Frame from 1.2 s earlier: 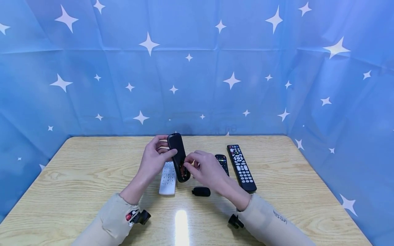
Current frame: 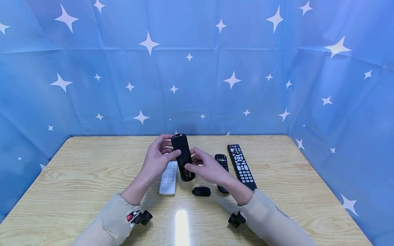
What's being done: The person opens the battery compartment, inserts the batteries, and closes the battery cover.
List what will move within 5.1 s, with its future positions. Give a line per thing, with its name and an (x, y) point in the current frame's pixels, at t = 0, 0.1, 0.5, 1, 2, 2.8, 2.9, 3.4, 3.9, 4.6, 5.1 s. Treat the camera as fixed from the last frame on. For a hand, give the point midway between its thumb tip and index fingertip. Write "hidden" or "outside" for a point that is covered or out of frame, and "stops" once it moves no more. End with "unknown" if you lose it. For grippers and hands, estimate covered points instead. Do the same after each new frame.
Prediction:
right hand: (189, 162) (189, 162) (189, 162) (190, 162) (191, 165) (202, 173) (202, 174) (204, 176) (204, 179) (203, 178) (200, 172)

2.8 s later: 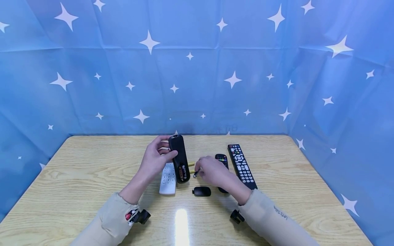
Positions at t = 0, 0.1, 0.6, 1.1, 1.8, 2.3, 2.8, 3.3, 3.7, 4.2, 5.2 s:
dark purple battery: (196, 174) (196, 174) (199, 174) (200, 176) (200, 176) (201, 170) (198, 168) (195, 168) (192, 170) (189, 168) (187, 169)
right hand: (202, 173) (202, 174) (204, 176) (205, 178) (203, 178) (200, 172) (198, 169) (195, 167) (195, 171) stops

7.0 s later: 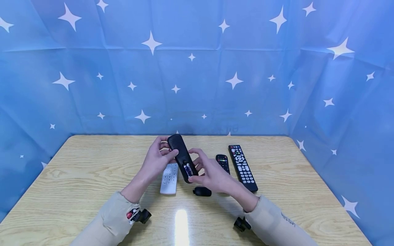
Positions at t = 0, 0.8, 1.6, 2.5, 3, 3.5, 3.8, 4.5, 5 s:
black battery cover: (203, 191) (203, 191) (203, 191) (201, 193) (201, 193) (197, 190) (195, 187) (189, 176) (187, 176)
right hand: (192, 165) (193, 165) (203, 185) (203, 194) (203, 191) (201, 188) (196, 183) (194, 174) (193, 176)

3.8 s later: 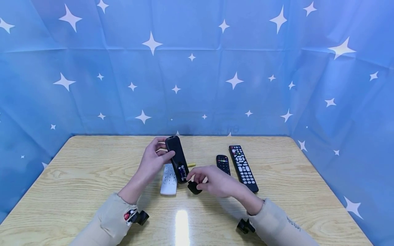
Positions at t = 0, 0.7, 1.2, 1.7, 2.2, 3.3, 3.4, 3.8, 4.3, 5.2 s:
black rounded remote control: (177, 159) (181, 161) (182, 161) (182, 162) (183, 162) (185, 162) (185, 162) (186, 163) (185, 162) (187, 158)
black battery cover: (195, 187) (189, 177) (187, 176) (187, 175) (187, 175) (188, 175) (188, 175) (189, 176) (188, 175) (193, 171)
left hand: (177, 147) (181, 148) (182, 149) (182, 149) (183, 149) (184, 149) stops
right hand: (197, 184) (194, 174) (193, 176) (192, 173) (192, 172) (195, 167) stops

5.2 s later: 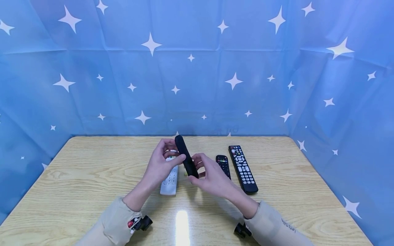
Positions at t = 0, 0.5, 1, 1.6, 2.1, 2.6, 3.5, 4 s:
black rounded remote control: (187, 159) (186, 159) (182, 162) (170, 163) (160, 166) (152, 174) (148, 176) (147, 175)
black rounded remote control: (224, 169) (224, 169) (224, 169) (224, 169) (224, 169) (224, 169) (225, 178) (225, 177)
left hand: (186, 150) (187, 146) (185, 146) (177, 147) (168, 151) (161, 158) (157, 167) (157, 164)
right hand: (194, 168) (193, 169) (191, 171) (201, 169) (209, 167) (216, 163) (221, 166) (220, 163)

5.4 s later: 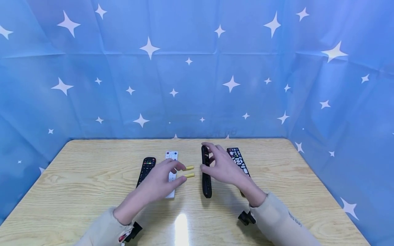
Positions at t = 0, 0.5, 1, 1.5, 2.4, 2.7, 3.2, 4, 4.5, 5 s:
black rounded remote control: (206, 172) (201, 169) (198, 166) (197, 167) (195, 171) (195, 171) (195, 169) (199, 168) (203, 167) (206, 164)
black battery cover: hidden hidden hidden (196, 182) (195, 185) (194, 184) (193, 183) (195, 181) (190, 188) (184, 206)
left hand: (190, 174) (200, 176) (203, 174) (201, 177) (200, 181) (200, 180) (198, 180) (200, 178) (197, 183) (193, 200)
right hand: (206, 154) (203, 151) (203, 148) (202, 149) (203, 152) (201, 153) (202, 152) (207, 151) (210, 150) (214, 148)

